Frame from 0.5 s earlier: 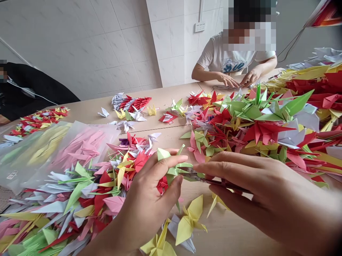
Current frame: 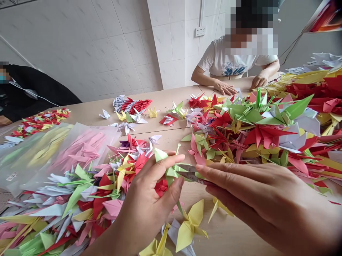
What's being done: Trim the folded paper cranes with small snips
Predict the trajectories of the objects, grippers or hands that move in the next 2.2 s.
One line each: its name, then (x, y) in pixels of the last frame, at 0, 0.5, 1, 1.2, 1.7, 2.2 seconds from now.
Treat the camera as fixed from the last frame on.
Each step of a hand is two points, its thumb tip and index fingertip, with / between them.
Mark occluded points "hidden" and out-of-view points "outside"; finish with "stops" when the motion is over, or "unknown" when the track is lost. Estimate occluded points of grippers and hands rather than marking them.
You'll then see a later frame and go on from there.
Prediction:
green paper crane: (173, 171) (171, 169) (172, 171) (173, 172) (177, 176) (178, 178)
right hand: (218, 187)/(195, 176) (209, 183)/(194, 168) (202, 179)/(203, 180) (204, 176)/(202, 180) (202, 175)/(193, 170) (202, 178)/(196, 181)

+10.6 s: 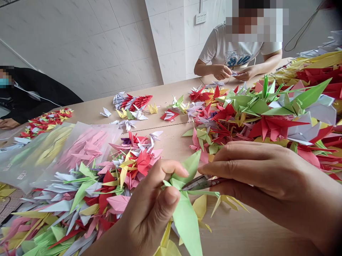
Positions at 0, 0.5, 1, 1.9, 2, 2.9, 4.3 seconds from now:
small metal snips: (203, 183) (202, 185) (202, 181) (214, 159) (220, 154) (211, 151) (227, 183)
green paper crane: hidden hidden (185, 189) (186, 171) (187, 166) (179, 169) (188, 169)
right hand: (211, 180)/(204, 184) (216, 181)/(200, 180) (219, 178)/(206, 181) (205, 167)/(223, 170) (201, 162)/(224, 168) (191, 161)/(201, 174) (226, 177)/(215, 181)

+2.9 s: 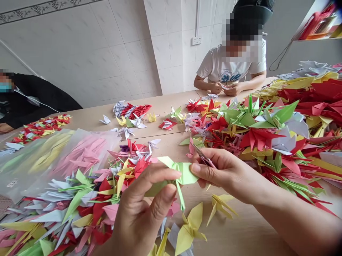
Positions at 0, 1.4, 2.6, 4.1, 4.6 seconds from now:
small metal snips: (205, 159) (217, 186) (202, 177) (200, 175) (216, 161)
green paper crane: (176, 174) (184, 174) (185, 173) (185, 172) (185, 177)
left hand: (170, 185)/(180, 175) (178, 188)/(187, 169) (179, 186)/(190, 167) (181, 184)/(192, 166) (183, 185)/(184, 173)
right hand: (187, 166)/(196, 180) (216, 180)/(208, 185) (212, 177)/(209, 187) (212, 176)/(216, 191) (210, 170)/(210, 159)

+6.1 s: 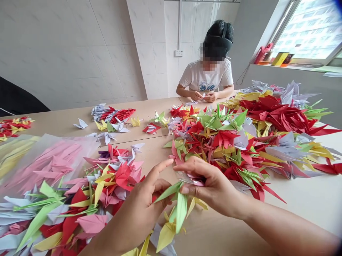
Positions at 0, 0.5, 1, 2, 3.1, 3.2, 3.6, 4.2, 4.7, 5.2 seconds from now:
small metal snips: (191, 178) (201, 155) (202, 141) (188, 212) (188, 199) (187, 199) (185, 197) (185, 194) (181, 176) (176, 170)
green paper crane: (179, 193) (189, 160) hidden hidden hidden hidden hidden hidden hidden hidden
red paper crane: hidden hidden hidden (123, 178) (123, 178) (123, 178) (123, 178) (132, 176) (160, 186) (158, 179)
yellow paper crane: (171, 229) (171, 229) (171, 229) (160, 218) (127, 212) (122, 216) (123, 215) (123, 215) (123, 215) hidden
yellow paper crane: (197, 203) (197, 203) (197, 203) (178, 220) (104, 213) (92, 217) (106, 180) hidden hidden hidden
left hand: (177, 189)/(173, 160) (168, 184)/(166, 158) (168, 207)/(176, 187) (168, 247)/(171, 228) (100, 229)/(113, 216) (97, 228)/(109, 217) (116, 172)/(120, 165) (124, 169)/(127, 171) (148, 182)/(153, 181) (157, 180)/(160, 176)
right hand: (179, 192)/(171, 174) (201, 159)/(199, 161) (200, 138)/(193, 133) (178, 219)/(167, 215) (179, 202)/(167, 207) (177, 202)/(167, 206) (177, 201)/(167, 203) (175, 198)/(169, 205) (157, 182)/(166, 188) (166, 179)/(168, 180)

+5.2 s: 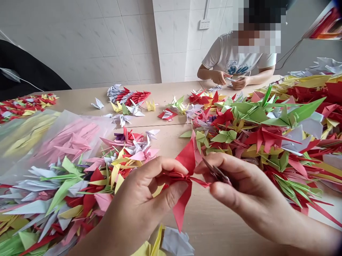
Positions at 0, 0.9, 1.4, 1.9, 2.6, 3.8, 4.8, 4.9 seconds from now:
small metal snips: (217, 174) (209, 189) (209, 193) (210, 193) (212, 189) (212, 193) (223, 180) (228, 171)
red paper crane: (185, 178) (185, 192) (185, 191) (187, 191) (186, 188) (187, 191) (190, 180) (191, 173)
left hand: (184, 180)/(192, 178) (187, 199)/(196, 195) (181, 200)/(195, 199) (181, 200)/(195, 198) (181, 195)/(192, 193) (188, 197)/(195, 201) unknown
right hand: (206, 187)/(200, 184) (216, 193)/(206, 186) (217, 198)/(210, 194) (219, 197)/(218, 202) (220, 193)/(212, 188) (218, 198)/(211, 195) (210, 180)/(214, 180) (216, 170)/(220, 172)

